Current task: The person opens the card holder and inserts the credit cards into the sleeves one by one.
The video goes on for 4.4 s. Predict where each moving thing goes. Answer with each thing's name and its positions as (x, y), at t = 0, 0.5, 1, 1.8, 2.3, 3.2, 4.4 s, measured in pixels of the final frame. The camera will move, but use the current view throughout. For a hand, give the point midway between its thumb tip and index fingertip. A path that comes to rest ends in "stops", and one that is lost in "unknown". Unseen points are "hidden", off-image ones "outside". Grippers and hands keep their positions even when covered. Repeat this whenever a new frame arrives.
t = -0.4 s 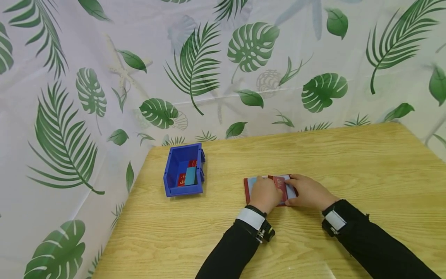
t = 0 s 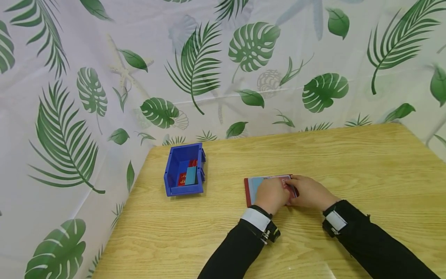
light blue card with black stripe: (191, 175) (191, 175) (191, 175) (191, 174) (191, 173) (191, 170) (208, 154)
left hand: (285, 187) (291, 186) (291, 184) (218, 163) (200, 171) (198, 171) (214, 161)
right hand: (288, 187) (289, 186) (289, 185) (286, 188) (286, 188) (283, 184) (272, 176)

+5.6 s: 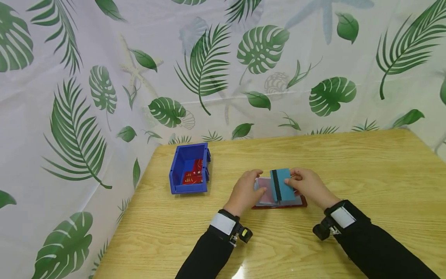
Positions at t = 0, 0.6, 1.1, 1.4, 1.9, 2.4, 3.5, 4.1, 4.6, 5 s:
light blue card with black stripe: (282, 185) (290, 187) (287, 188) (285, 188) (288, 187) (288, 186) (275, 191) (275, 191) (268, 192) (267, 192)
left hand: (269, 177) (272, 193) (269, 193) (270, 193) (269, 193) (269, 194) (269, 193) (264, 191) stops
right hand: (286, 175) (295, 178) (294, 181) (293, 181) (295, 178) (294, 177) (283, 185) (285, 181) (279, 182) (278, 183)

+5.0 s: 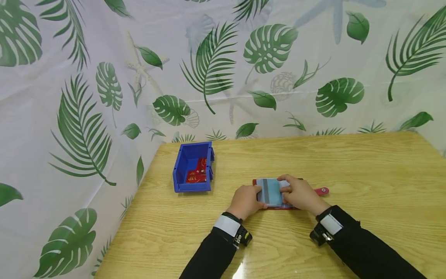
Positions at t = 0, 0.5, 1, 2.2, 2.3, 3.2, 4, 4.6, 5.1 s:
left hand: (268, 194) (265, 189) (255, 181) (259, 174) (262, 175) (278, 191) stops
right hand: (282, 183) (299, 181) (311, 189) (290, 185) (288, 184) (290, 189) (282, 186) stops

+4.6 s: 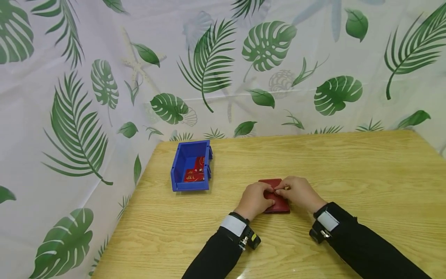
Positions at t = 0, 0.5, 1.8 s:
right hand: (278, 187) (279, 187) (279, 196)

